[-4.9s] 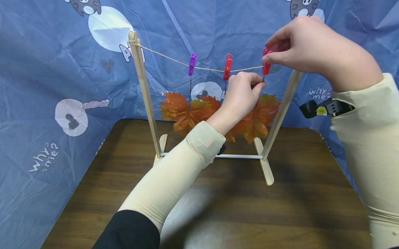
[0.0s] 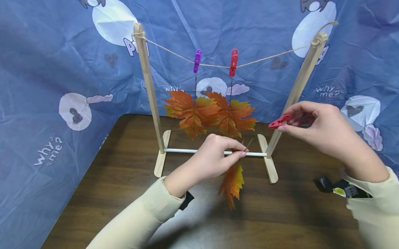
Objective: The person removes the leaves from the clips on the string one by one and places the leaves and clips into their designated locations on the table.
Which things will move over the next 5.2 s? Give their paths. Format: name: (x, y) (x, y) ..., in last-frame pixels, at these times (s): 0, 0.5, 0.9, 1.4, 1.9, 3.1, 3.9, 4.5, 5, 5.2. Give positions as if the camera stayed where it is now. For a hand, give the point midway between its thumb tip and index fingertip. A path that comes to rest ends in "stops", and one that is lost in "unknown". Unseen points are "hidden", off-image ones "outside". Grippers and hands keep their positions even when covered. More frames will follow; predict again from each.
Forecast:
orange maple leaf: (233, 182) (217, 187) (200, 191) (183, 198) (176, 204) (176, 206) (177, 206) (179, 206) (175, 205) (175, 205)
red clothespin: (279, 122) (267, 137) (255, 147) (250, 158) (248, 161) (244, 168) stops
left hand: (242, 152) (228, 157) (215, 160) (200, 168) (189, 173) (187, 175) (191, 177) (192, 176) (196, 170) (198, 165)
right hand: (275, 123) (261, 137) (254, 146) (248, 157) (245, 159) (242, 168) (244, 168) (244, 170) (243, 166) (243, 164)

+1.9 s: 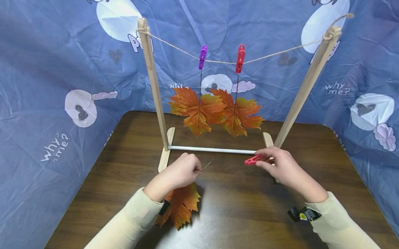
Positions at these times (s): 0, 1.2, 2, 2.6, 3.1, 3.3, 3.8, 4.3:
red clothespin: (254, 160) (250, 167) stops
left hand: (193, 171) (192, 173) (195, 175) (196, 175) (200, 168) (202, 163) (204, 157) (206, 153)
right hand: (250, 158) (246, 167) (248, 167) (249, 169) (248, 165) (248, 163) (249, 158) (249, 153)

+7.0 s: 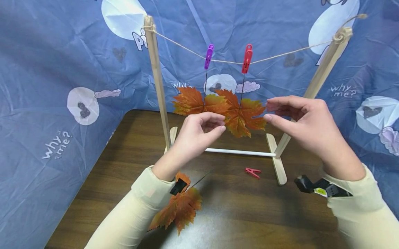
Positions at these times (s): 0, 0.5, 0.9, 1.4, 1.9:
left hand: (221, 124) (225, 115) (226, 108) (231, 99) (233, 93)
right hand: (261, 112) (256, 90) (255, 78) (257, 64) (255, 56)

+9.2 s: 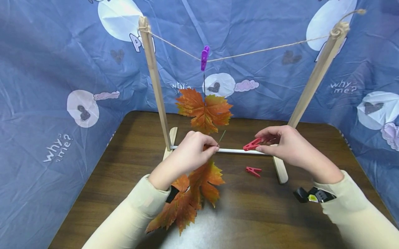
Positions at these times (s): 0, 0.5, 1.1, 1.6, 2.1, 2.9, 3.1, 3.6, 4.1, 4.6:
orange maple leaf: (204, 182) (193, 188) (186, 195) (183, 199) (181, 202) stops
red clothespin: (253, 145) (250, 152) (250, 163) (248, 168) (248, 174) (250, 179) stops
left hand: (216, 148) (210, 151) (201, 157) (196, 161) (191, 165) (184, 166) stops
right hand: (252, 142) (251, 152) (249, 161) (247, 168) (249, 174) (252, 179) stops

